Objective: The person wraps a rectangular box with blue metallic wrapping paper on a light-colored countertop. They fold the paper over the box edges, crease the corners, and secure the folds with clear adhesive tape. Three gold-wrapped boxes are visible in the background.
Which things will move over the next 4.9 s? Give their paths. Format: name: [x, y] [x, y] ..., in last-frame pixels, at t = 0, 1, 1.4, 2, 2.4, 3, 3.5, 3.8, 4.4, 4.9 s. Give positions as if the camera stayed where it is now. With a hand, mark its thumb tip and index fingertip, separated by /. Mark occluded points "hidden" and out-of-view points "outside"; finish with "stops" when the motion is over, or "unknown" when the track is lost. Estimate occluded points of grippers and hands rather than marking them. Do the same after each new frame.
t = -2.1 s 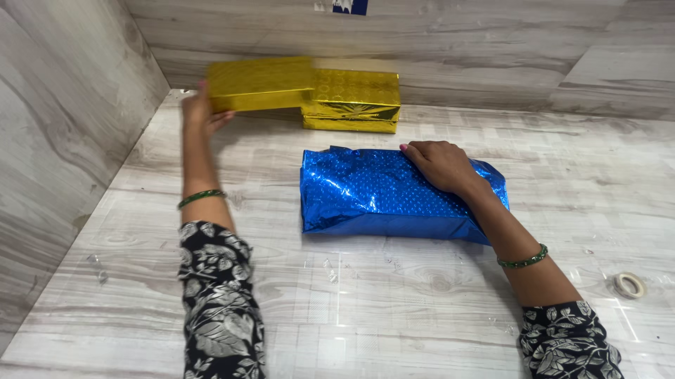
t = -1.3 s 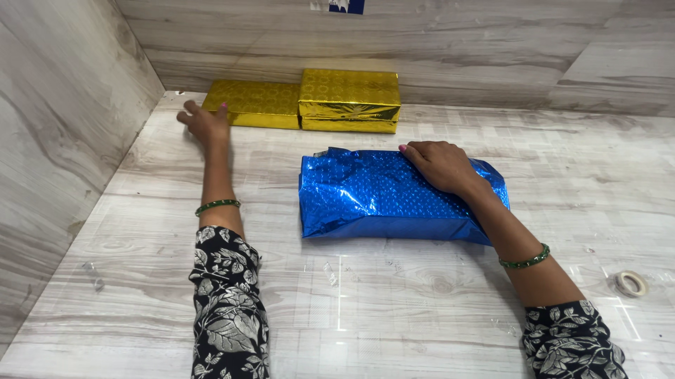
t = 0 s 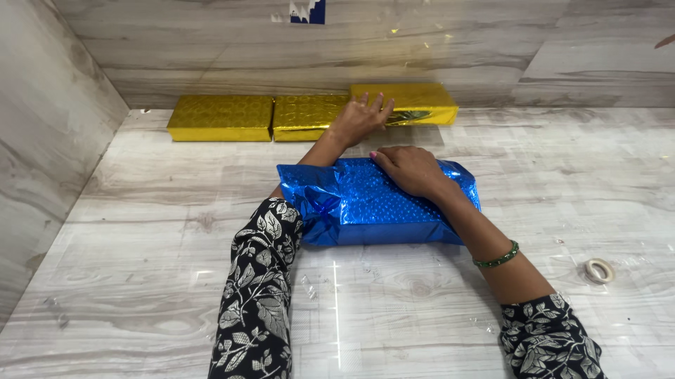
gold-wrapped box: [404, 104] [420, 124] [415, 122] stops
box in blue metallic wrapping paper: [385, 202] [385, 202] [385, 202] [385, 202] [385, 202] [385, 202] [385, 202] [385, 202] [380, 203] [371, 186]
left hand: [384, 125]/[391, 98] [378, 159]/[398, 148] [377, 158]/[395, 133] [333, 89]/[333, 69] [282, 177]/[276, 171] [250, 239]/[257, 238] [444, 259]/[424, 181] [396, 215]/[366, 158] [392, 214]/[363, 162] [384, 192]/[349, 149]
right hand: [375, 157]/[380, 162] [373, 157]/[373, 154] [374, 157]/[376, 160] [376, 159]/[379, 163] [375, 158]/[380, 162] [372, 161]/[380, 167] [370, 165]/[375, 161] [374, 157]/[374, 159] [433, 130]/[440, 127] [393, 172]/[392, 148]

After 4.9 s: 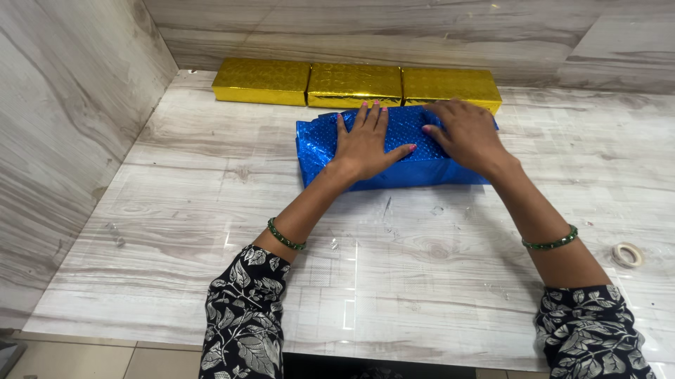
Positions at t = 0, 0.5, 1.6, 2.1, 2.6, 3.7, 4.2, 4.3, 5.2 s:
strip of clear adhesive tape: hidden hidden hidden hidden hidden [407, 120] [399, 107] [398, 106] [392, 107]
right hand: [424, 131]/[426, 107] [464, 179]/[460, 163] [460, 233]/[463, 231] [462, 222]/[462, 219] [459, 236]/[463, 234] [414, 115]/[411, 94] [402, 99]/[392, 84] [401, 106]/[392, 88] [392, 116]/[383, 93]

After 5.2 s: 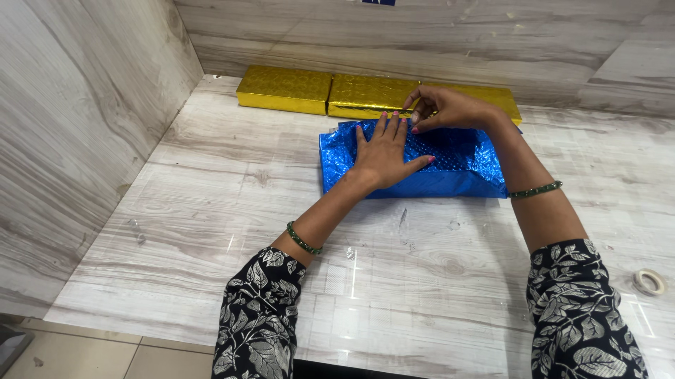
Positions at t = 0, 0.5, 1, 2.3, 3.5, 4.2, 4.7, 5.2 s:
left hand: [432, 160]/[402, 118] [432, 162]/[402, 118] [432, 160]/[402, 117] [431, 159]/[417, 133] [434, 162]/[404, 111] [433, 162]/[407, 121] stops
right hand: [415, 130]/[406, 107] [421, 119]/[408, 104] [417, 119]/[408, 109] [413, 118]/[410, 106] [436, 115]/[426, 108] [446, 126]/[433, 112] [437, 136]/[428, 114] [455, 89]/[450, 79]

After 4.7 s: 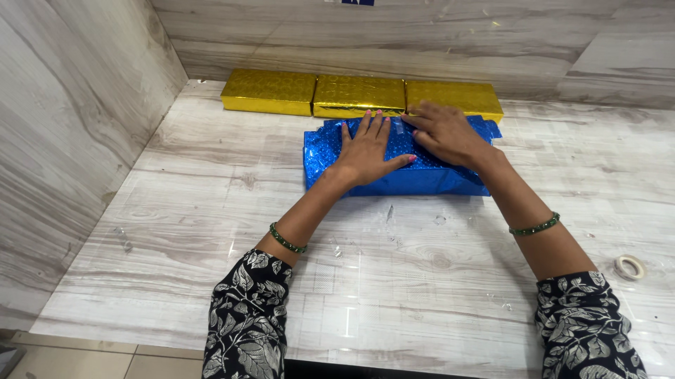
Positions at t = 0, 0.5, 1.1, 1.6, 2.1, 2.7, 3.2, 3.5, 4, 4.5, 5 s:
strip of clear adhesive tape: hidden hidden [445, 2] [439, 9] [399, 86] [374, 116] [368, 117] stops
left hand: [414, 160]/[385, 116] [414, 158]/[387, 115] [414, 154]/[386, 113] [414, 154]/[386, 113] [400, 139]/[377, 99] [382, 137]/[352, 93] [382, 139]/[370, 126] [383, 141]/[372, 135] stops
right hand: [417, 131]/[408, 110] [433, 84]/[428, 75] outside [446, 1]/outside [405, 73]/[398, 48] [378, 108]/[369, 91] [371, 108]/[366, 97] [370, 109]/[366, 104] [367, 109]/[365, 108] [376, 98]/[370, 96] [369, 114]/[369, 114]

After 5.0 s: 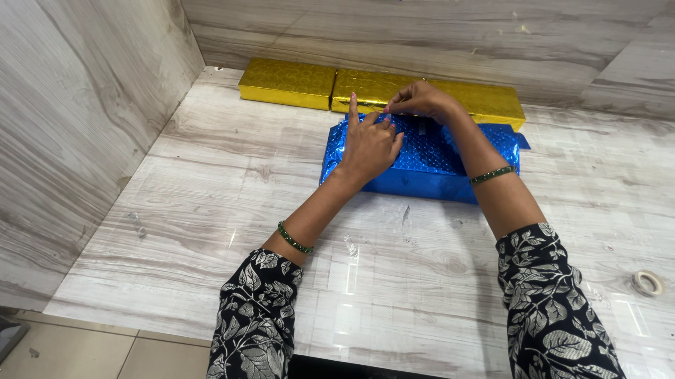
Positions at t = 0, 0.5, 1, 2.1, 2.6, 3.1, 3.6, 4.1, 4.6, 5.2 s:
left hand: [402, 135]/[390, 131] [401, 135]/[389, 135] [402, 135]/[390, 135] [401, 135]/[389, 135] [402, 136]/[388, 133] [380, 138]/[380, 107] [378, 139]/[376, 104] [401, 190]/[391, 136] [358, 157]/[356, 127] [427, 220]/[410, 211]
right hand: [390, 112]/[389, 112] [408, 107]/[384, 100] [389, 110]/[384, 99] [391, 113]/[389, 112] [402, 89]/[395, 115] [413, 121]/[396, 110] [410, 142]/[386, 127] [459, 120]/[460, 118] [462, 139]/[455, 148] [452, 183]/[456, 178]

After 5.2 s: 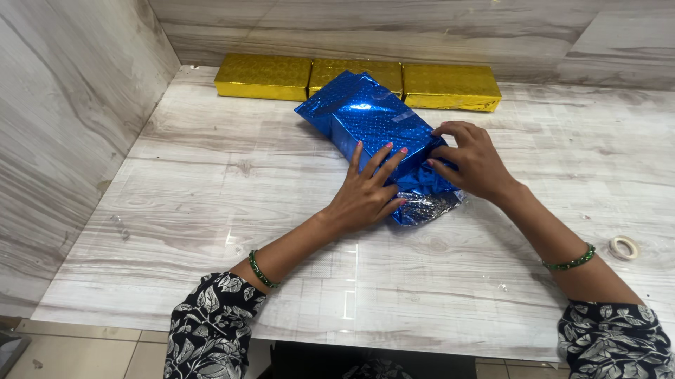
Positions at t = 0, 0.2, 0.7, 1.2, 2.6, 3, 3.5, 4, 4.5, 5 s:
left hand: [407, 205]/[391, 197] [407, 205]/[391, 200] [383, 188]/[386, 148] [373, 190]/[390, 169] [374, 176]/[367, 139] [383, 202]/[380, 195] [370, 174]/[345, 137] [343, 200]/[332, 145] [352, 212]/[334, 153] [355, 185]/[337, 142]
right hand: [430, 165]/[434, 159] [425, 166]/[430, 143] [417, 175]/[441, 125] [403, 203]/[391, 186] [408, 190]/[423, 145] [401, 202]/[398, 170] [396, 212]/[388, 190] [394, 211]/[390, 181] [374, 223]/[362, 196] [374, 224]/[363, 200]

